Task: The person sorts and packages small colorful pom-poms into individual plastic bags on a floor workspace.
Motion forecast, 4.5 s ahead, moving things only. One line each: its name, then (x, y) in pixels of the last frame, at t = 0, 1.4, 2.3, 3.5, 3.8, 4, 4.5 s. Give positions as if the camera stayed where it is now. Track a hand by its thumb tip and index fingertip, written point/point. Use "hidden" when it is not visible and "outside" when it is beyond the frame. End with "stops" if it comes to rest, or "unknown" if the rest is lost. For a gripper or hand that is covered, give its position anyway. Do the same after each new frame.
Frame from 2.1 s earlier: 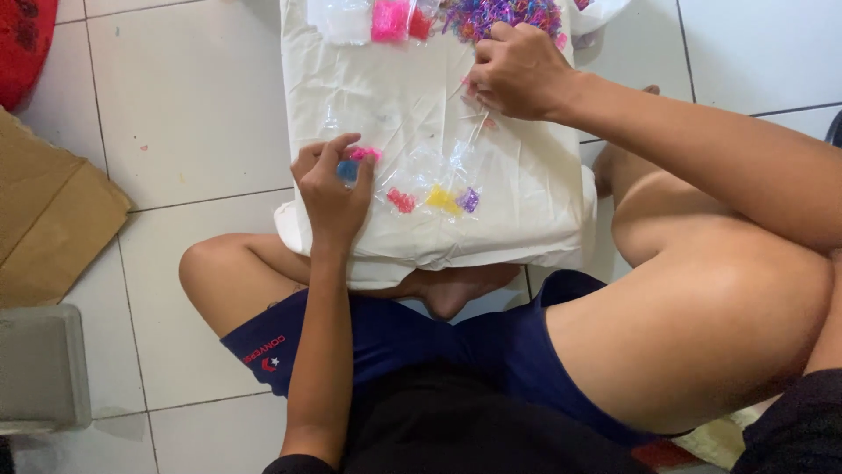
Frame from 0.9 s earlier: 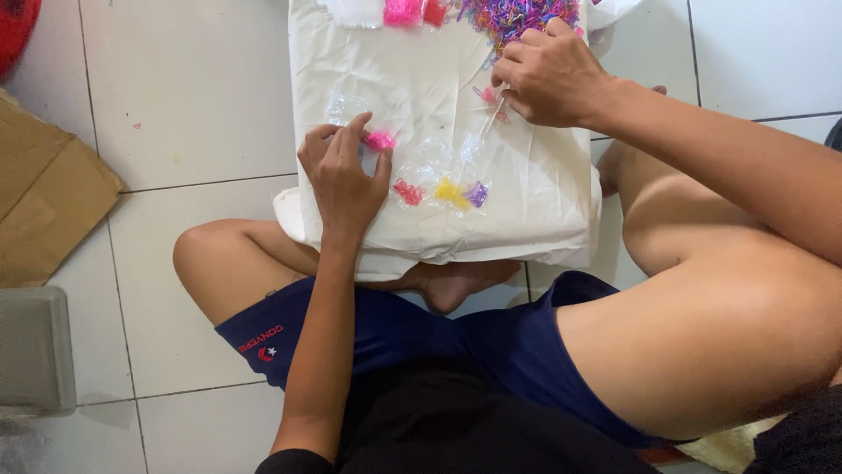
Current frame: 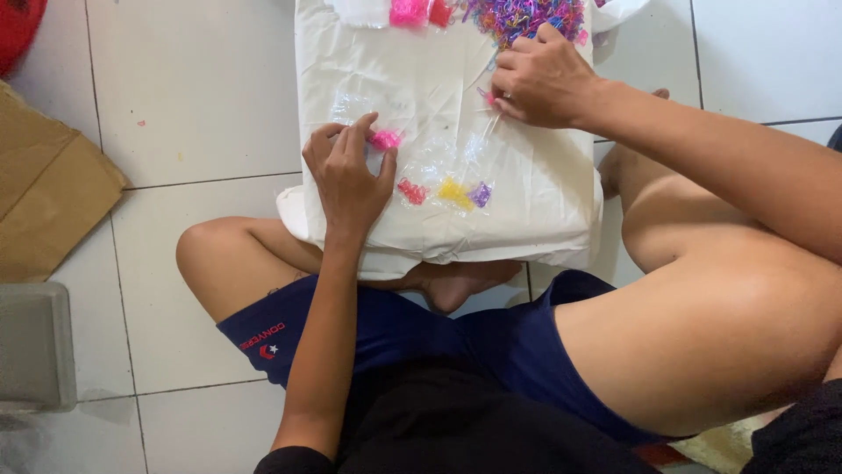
clear bag of red pieces: (416, 184) (416, 184) (416, 184) (402, 173) (407, 167) (403, 169) (409, 155)
left hand: (386, 150)/(374, 115) (387, 152)/(375, 118) (371, 142)/(350, 109) (402, 167)/(391, 156) (403, 167)/(391, 154) (404, 166)/(392, 152) (405, 164)/(392, 140)
right hand: (491, 90)/(508, 81) (505, 86)/(503, 86) (502, 108)/(523, 107) (442, 144)/(444, 140) (431, 133)/(435, 136) (441, 139)/(434, 138) (459, 71)/(454, 78)

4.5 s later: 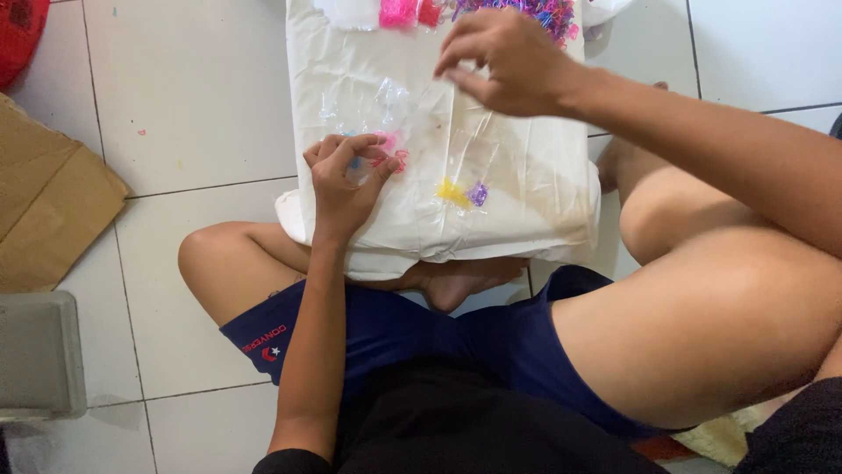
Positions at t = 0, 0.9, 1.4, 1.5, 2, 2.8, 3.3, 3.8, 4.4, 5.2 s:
clear bag of pink pieces: (385, 126) (385, 126) (385, 126) (385, 126) (385, 126) (384, 133) (395, 141) (398, 142) (402, 143) (404, 139)
clear bag of red pieces: (401, 154) (411, 152) (419, 165) stops
left hand: (400, 164)/(386, 140) (398, 158)/(391, 158) (373, 136)/(349, 111) (377, 140)/(353, 112) (381, 146)/(372, 130) (378, 137)/(374, 128) (394, 148)/(383, 132) (394, 148)/(384, 133) (401, 152)/(390, 136) (406, 160)/(383, 123)
right hand: (451, 70)/(447, 76) (438, 119)/(447, 122) (498, 71)/(505, 65) (495, 75)/(504, 65) (491, 90)/(502, 86) (492, 93)/(498, 92) (437, 103)/(441, 97) (431, 120)/(435, 119) (418, 103)/(415, 117) (428, 100)/(433, 107)

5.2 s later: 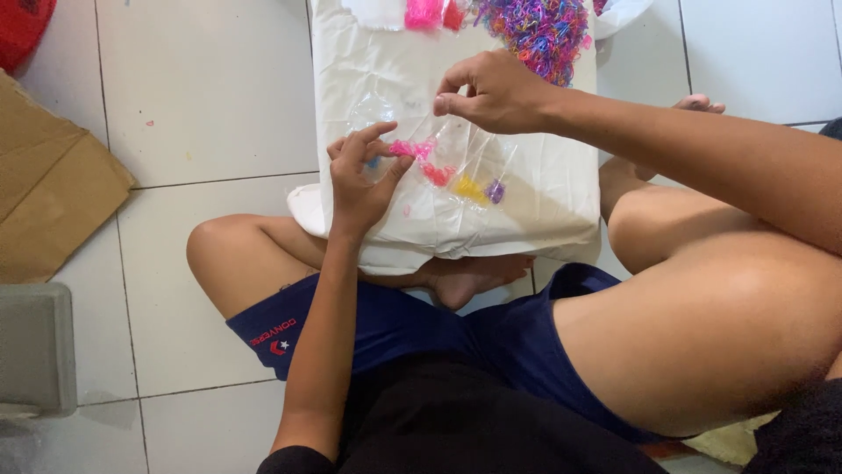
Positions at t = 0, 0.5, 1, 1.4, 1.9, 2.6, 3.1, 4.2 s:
clear bag of pink pieces: (417, 141) (391, 127) (389, 131) (393, 135) (404, 140) (409, 151) (401, 145) (433, 147)
left hand: (415, 162)/(394, 125) (384, 129)/(371, 115) (383, 134)/(379, 126) (395, 146)/(384, 129) (404, 153)/(394, 133) (413, 165)/(399, 140) (399, 151)/(384, 113) (455, 180)/(422, 120)
right hand: (439, 104)/(443, 111) (405, 204)/(404, 197) (410, 210)/(415, 208) (426, 80)/(432, 84) (421, 102)/(421, 105) (424, 134)/(422, 150) (516, 75)/(498, 76) (527, 119)/(538, 123)

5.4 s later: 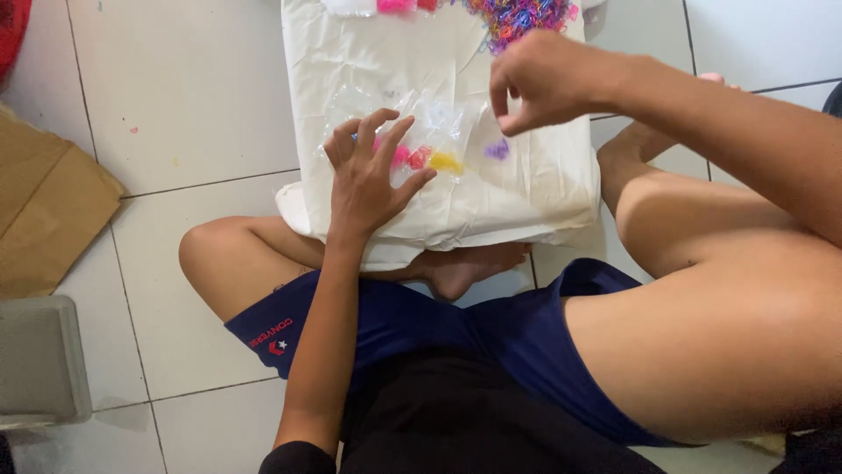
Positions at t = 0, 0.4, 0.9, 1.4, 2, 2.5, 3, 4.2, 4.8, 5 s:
clear bag of yellow pieces: (446, 154) (424, 147) hidden hidden hidden hidden hidden hidden hidden hidden
clear bag of purple pieces: (497, 144) (462, 147) (455, 144) (451, 150) (445, 160) (441, 162) (443, 146) (439, 147) (453, 148) (453, 148)
left hand: (435, 168)/(411, 121) (451, 157)/(426, 116) (440, 146)/(429, 130) (440, 146)/(432, 126) (439, 150)/(428, 131) (437, 151)/(426, 132) (440, 150)/(428, 128) (449, 145)/(432, 134) (438, 148)/(432, 124) (441, 144)/(433, 120)
right hand: (511, 123)/(509, 119) (479, 132)/(482, 127) (473, 97)/(477, 94) (461, 113)/(463, 112) (470, 120)/(470, 115) (460, 130)/(462, 126) (462, 116)/(462, 115) (516, 70)/(507, 41) (609, 26)/(599, 4) (587, 7)/outside

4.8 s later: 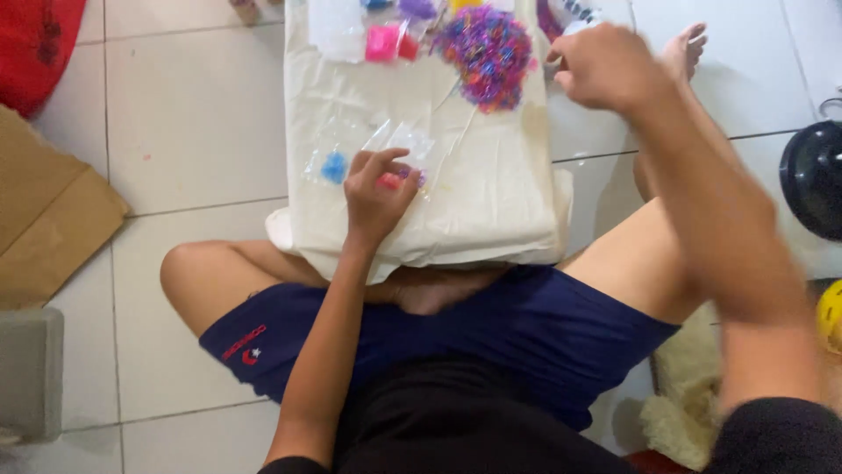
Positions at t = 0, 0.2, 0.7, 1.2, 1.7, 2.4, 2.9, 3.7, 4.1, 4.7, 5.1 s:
clear bag of red pieces: (391, 179) (391, 179) (391, 179) (391, 179) (391, 179) (391, 179) (391, 179) (391, 179) (392, 174) (406, 177) (402, 165)
clear bag of purple pieces: (414, 170) (414, 170) (414, 170) (414, 170) (414, 170) (414, 170) (429, 179) (445, 188) stops
left hand: (413, 176)/(406, 153) (416, 173)/(407, 150) (418, 176)/(412, 143) (416, 175)/(412, 147) (424, 180)/(415, 150) (425, 180)/(416, 150) (430, 183)/(422, 156) (382, 168)/(386, 149) (407, 165)/(382, 148) (429, 173)/(382, 141) (414, 165)/(398, 151)
right hand: (569, 76)/(559, 58) (553, 63)/(552, 43) (527, 62)/(531, 62) (511, 57)/(510, 48) (509, 112)/(516, 101) (511, 106)/(516, 91) (491, 110)/(489, 107) (474, 128)/(475, 128) (479, 114)/(481, 116) (435, 142)/(434, 142) (427, 130)/(428, 132)

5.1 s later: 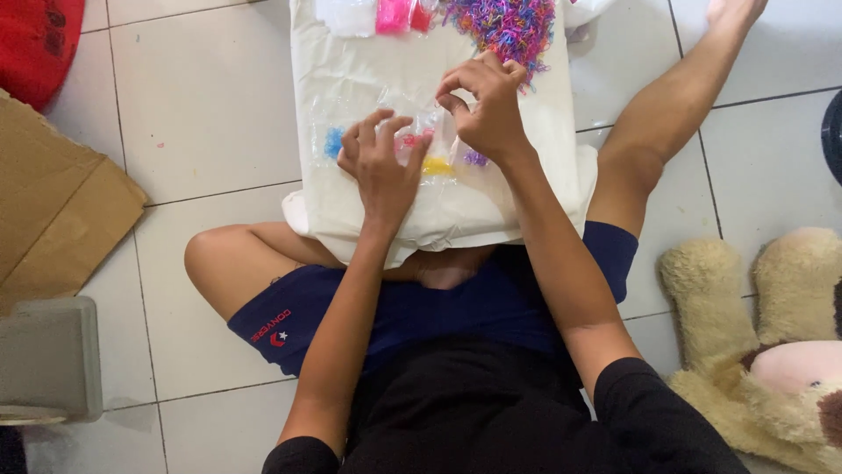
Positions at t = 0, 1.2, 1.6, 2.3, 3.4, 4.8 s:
clear bag of red pieces: (416, 137) (433, 150) (424, 154) (437, 161) (439, 161) (420, 162)
left hand: (428, 138)/(410, 123) (429, 149)/(424, 146) (436, 154)/(431, 144) (437, 155)/(431, 144) (437, 156)/(432, 138) (366, 146)/(345, 124)
right hand: (441, 99)/(443, 102) (467, 127)/(470, 129) (451, 141)/(456, 142) (461, 120)/(463, 121) (461, 124)/(467, 129) (515, 107)/(511, 107)

